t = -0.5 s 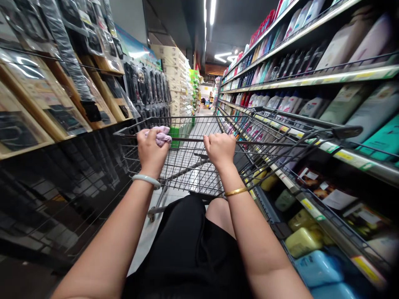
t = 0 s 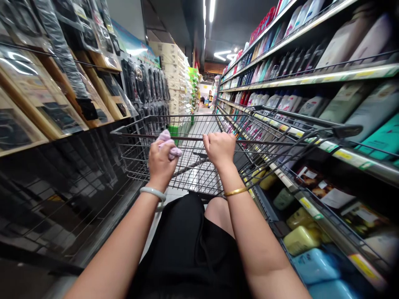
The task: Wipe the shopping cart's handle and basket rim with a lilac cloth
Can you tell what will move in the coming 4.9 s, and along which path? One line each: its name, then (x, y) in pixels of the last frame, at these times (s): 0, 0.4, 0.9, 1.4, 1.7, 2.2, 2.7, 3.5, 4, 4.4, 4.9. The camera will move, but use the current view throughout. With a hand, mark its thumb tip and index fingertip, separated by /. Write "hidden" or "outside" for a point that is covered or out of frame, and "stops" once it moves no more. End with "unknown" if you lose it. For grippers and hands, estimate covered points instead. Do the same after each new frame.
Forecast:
lilac cloth: (170, 145) (157, 144) (176, 147) (196, 162) (184, 159) (183, 160) (194, 167) (175, 160) (172, 162) (169, 165) (162, 163)
left hand: (178, 154)/(177, 146) (168, 151)/(159, 141) (181, 152)/(178, 145) (193, 167)/(193, 159) (183, 164)/(181, 156) (183, 165)/(181, 156) (196, 171)/(196, 164) (176, 166)/(174, 158) (173, 168)/(171, 160) (170, 168)/(167, 159) (165, 167)/(161, 158)

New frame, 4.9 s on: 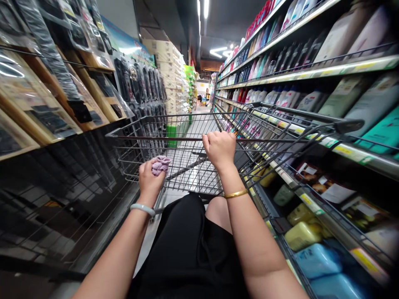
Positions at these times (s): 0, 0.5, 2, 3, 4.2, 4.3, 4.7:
lilac cloth: (160, 164) (153, 163) (161, 160) (164, 155) (169, 148) (174, 145) (182, 146)
left hand: (163, 168)/(159, 159) (158, 168)/(151, 159) (164, 165)/(159, 156) (168, 163)/(164, 155) (175, 151)/(170, 143) (179, 150)/(174, 141) (184, 150)/(181, 142)

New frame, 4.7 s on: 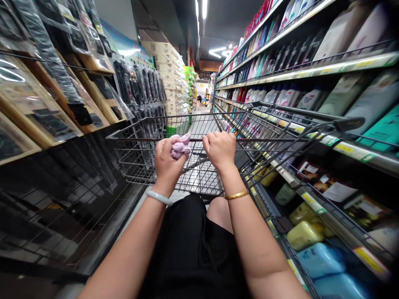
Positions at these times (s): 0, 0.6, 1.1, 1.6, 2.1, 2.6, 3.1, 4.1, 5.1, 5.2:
lilac cloth: (181, 147) (185, 155) (186, 161) (182, 164) (180, 167) (177, 166) (173, 167) (169, 163) (173, 161) (173, 164)
left hand: (184, 151)/(180, 143) (186, 161)/(184, 152) (185, 167)/(184, 157) (182, 170)/(181, 158) (179, 172)/(177, 162) (177, 170)/(176, 161) (174, 171)/(171, 161) (171, 167)/(167, 158) (174, 166)/(171, 156) (174, 169)/(172, 159)

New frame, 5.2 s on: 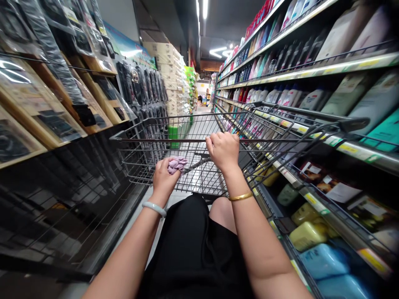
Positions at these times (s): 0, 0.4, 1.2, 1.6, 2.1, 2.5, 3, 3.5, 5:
lilac cloth: (176, 164) (171, 161) (173, 166) (174, 167) (174, 167) (174, 154) (178, 149) hidden (204, 136)
wire shopping cart: (214, 154) (214, 154) (213, 153) (213, 153) (212, 154) (213, 154) (213, 154) (210, 154) (200, 148)
left hand: (178, 170)/(175, 160) (174, 165)/(170, 156) (175, 170)/(172, 161) (175, 171)/(171, 162) (176, 171)/(172, 163) (176, 158)/(172, 149) (180, 153)/(176, 144) unknown
right hand: (207, 138)/(212, 144) (207, 138)/(212, 145) (207, 138)/(212, 144) (207, 139)/(212, 144) (207, 138)/(212, 144) (207, 139)/(212, 144) (207, 139)/(212, 144) (188, 165)/(189, 144) (208, 138)/(205, 132)

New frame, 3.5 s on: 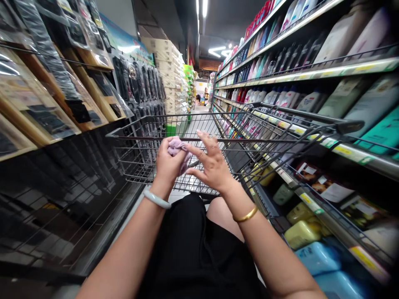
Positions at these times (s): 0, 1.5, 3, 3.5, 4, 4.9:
lilac cloth: hidden (203, 135) (219, 132) (217, 128) (219, 135) (238, 162)
wire shopping cart: (210, 154) (198, 147) (208, 139) (212, 135) (213, 139) (221, 141)
right hand: (187, 165)/(188, 142) (208, 137)/(204, 130) (215, 136)/(219, 130) (213, 131)/(218, 125) (215, 137)/(223, 132) (233, 161)/(239, 156)

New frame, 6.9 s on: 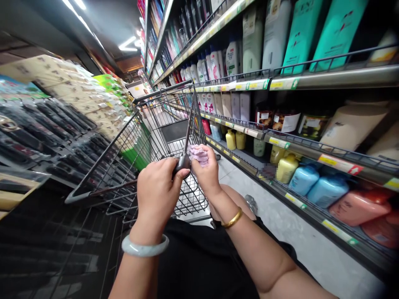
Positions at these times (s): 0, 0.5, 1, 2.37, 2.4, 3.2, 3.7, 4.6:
lilac cloth: (198, 154) (200, 153) (202, 157) (201, 159) (201, 158) (207, 164) (207, 162) (202, 156)
left hand: (188, 167)/(178, 168) (188, 157)/(180, 161) (182, 154)/(179, 154) (167, 161)/(164, 159) (167, 161)/(164, 159) (173, 160)/(169, 159) (176, 160)/(171, 159) (180, 160)/(174, 159)
right hand: (195, 158)/(197, 148) (196, 158)/(199, 148) (199, 160)/(201, 151) (198, 160)/(200, 151) (197, 159)/(200, 151) (201, 162)/(202, 155) (203, 161)/(205, 155) (198, 160)/(201, 149)

